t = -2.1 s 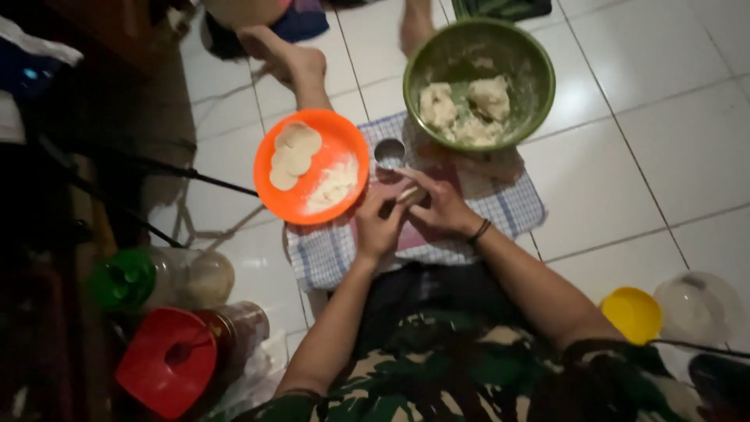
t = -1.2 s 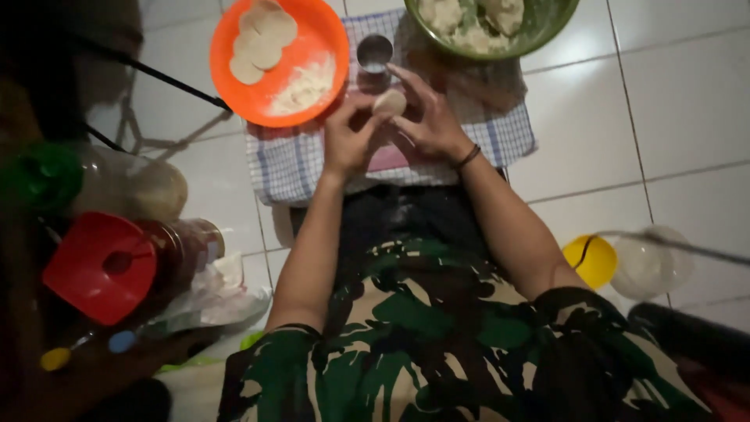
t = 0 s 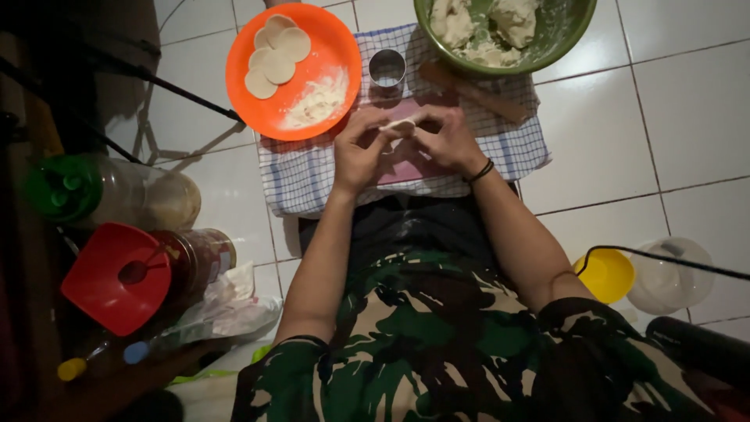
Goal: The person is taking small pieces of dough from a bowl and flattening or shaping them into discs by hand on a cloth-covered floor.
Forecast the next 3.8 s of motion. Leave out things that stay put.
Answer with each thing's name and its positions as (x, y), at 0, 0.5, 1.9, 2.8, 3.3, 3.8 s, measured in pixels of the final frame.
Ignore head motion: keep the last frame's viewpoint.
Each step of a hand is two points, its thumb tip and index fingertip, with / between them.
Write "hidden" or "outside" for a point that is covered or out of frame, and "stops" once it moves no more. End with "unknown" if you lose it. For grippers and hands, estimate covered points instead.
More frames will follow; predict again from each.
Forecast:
right hand: (410, 133)/(405, 128) (407, 126)/(405, 123) (421, 108)/(420, 126) (421, 104)/(418, 117) unknown

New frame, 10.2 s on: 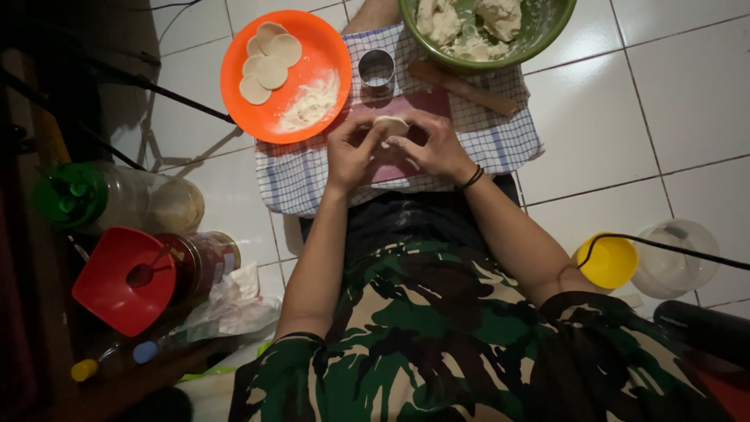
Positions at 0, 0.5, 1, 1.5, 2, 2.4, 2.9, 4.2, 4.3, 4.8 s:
left hand: (380, 119)/(377, 114) (379, 117)/(377, 112) (380, 116)/(378, 113) (381, 118)/(379, 114) (386, 121)/(383, 116) (390, 130)/(389, 123) (389, 130)/(387, 121) (392, 131)/(385, 122) (391, 131)/(385, 123) (388, 126)/(378, 104)
right hand: (391, 142)/(393, 121) (407, 114)/(410, 93) (406, 120)/(402, 111) (415, 116)/(405, 114) (426, 110)/(409, 104) (487, 21)/(490, 25) (496, 10)/(506, 11) (390, 147)/(384, 121) (388, 148)/(383, 123) (389, 134)/(389, 129)

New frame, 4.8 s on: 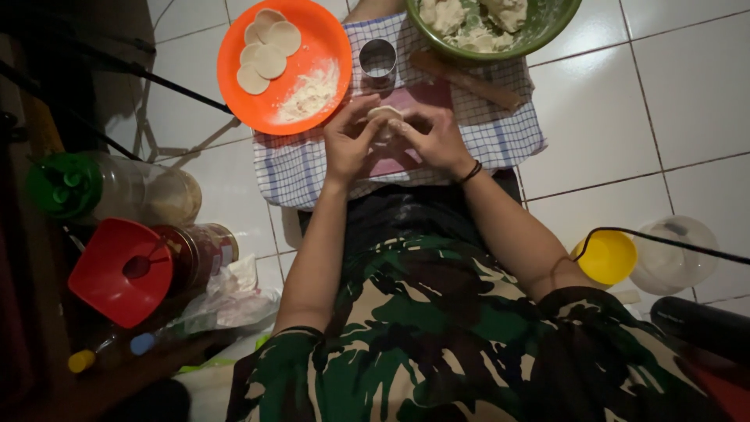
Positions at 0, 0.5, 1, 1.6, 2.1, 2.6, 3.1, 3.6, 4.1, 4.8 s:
left hand: (389, 119)/(379, 97) (381, 117)/(381, 108) (386, 120)/(386, 111) (394, 122)/(385, 106) (398, 126)/(391, 114) (393, 122)/(389, 118) (392, 118)/(389, 116) (394, 123)/(388, 112) (396, 128)/(384, 104) (401, 134)/(387, 101)
right hand: (390, 128)/(390, 123) (388, 134)/(391, 122) (389, 136)/(391, 127) (391, 125)/(395, 121) (396, 120)/(401, 121) (398, 116)/(398, 113) (396, 116)/(393, 107) (398, 120)/(396, 116) (399, 120)/(396, 116) (401, 116)/(399, 101)

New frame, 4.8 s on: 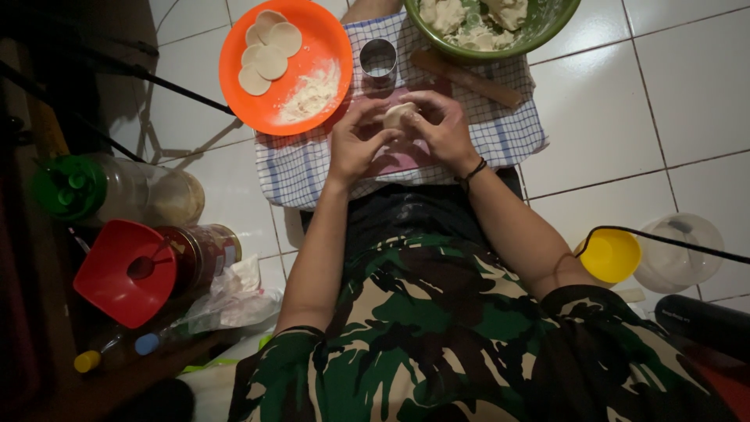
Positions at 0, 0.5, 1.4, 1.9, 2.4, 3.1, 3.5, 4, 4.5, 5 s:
small flat dough disc: (398, 116) (397, 114) (398, 123) (393, 124) (388, 126) (389, 127) (386, 124) (385, 123) (390, 124) (388, 129)
left hand: (402, 132)/(387, 99) (385, 117)/(377, 101) (392, 122)/(393, 104) (384, 116)/(391, 106) (381, 114)/(392, 105) (385, 117)/(387, 102) (392, 121)/(393, 106) (388, 123)/(386, 101) (379, 112)/(384, 90) (376, 114)/(380, 88)
right hand: (401, 114)/(399, 99) (394, 123)/(395, 95) (386, 138)/(386, 97) (390, 134)/(384, 97) (388, 132)/(382, 91) (387, 133)/(381, 93) (386, 137)/(383, 90) stops

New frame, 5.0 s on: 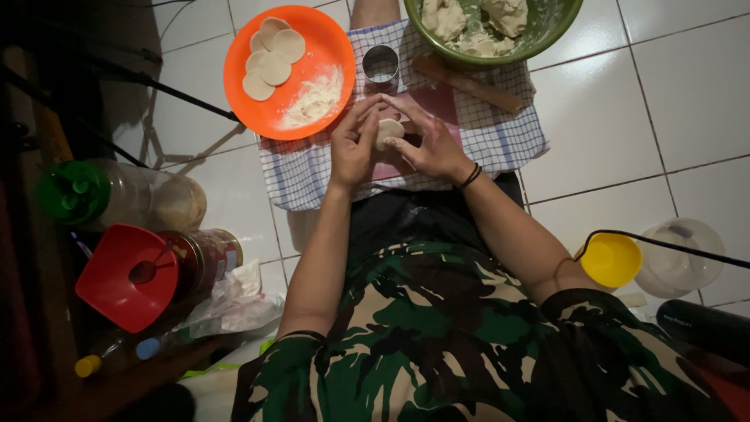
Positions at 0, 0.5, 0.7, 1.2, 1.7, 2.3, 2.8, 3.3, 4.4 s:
small flat dough disc: (389, 132) (388, 131) (390, 129) (391, 122) (391, 122) (393, 122) (394, 117) (398, 122) (389, 121)
left hand: (378, 117)/(381, 92) (378, 114)/(380, 88) (381, 118)/(381, 89) (388, 119)/(392, 95) (393, 123)/(393, 108) (393, 122)/(393, 109) (398, 128)/(391, 108) (404, 130)/(394, 110) (380, 121)/(381, 123)
right hand: (383, 143)/(380, 98) (386, 146)/(382, 96) (385, 149)/(386, 95) (387, 142)/(389, 94) (390, 137)/(389, 97) (392, 139)/(391, 100) (400, 129)/(398, 104) (404, 122)/(406, 120) (396, 131)/(395, 103)

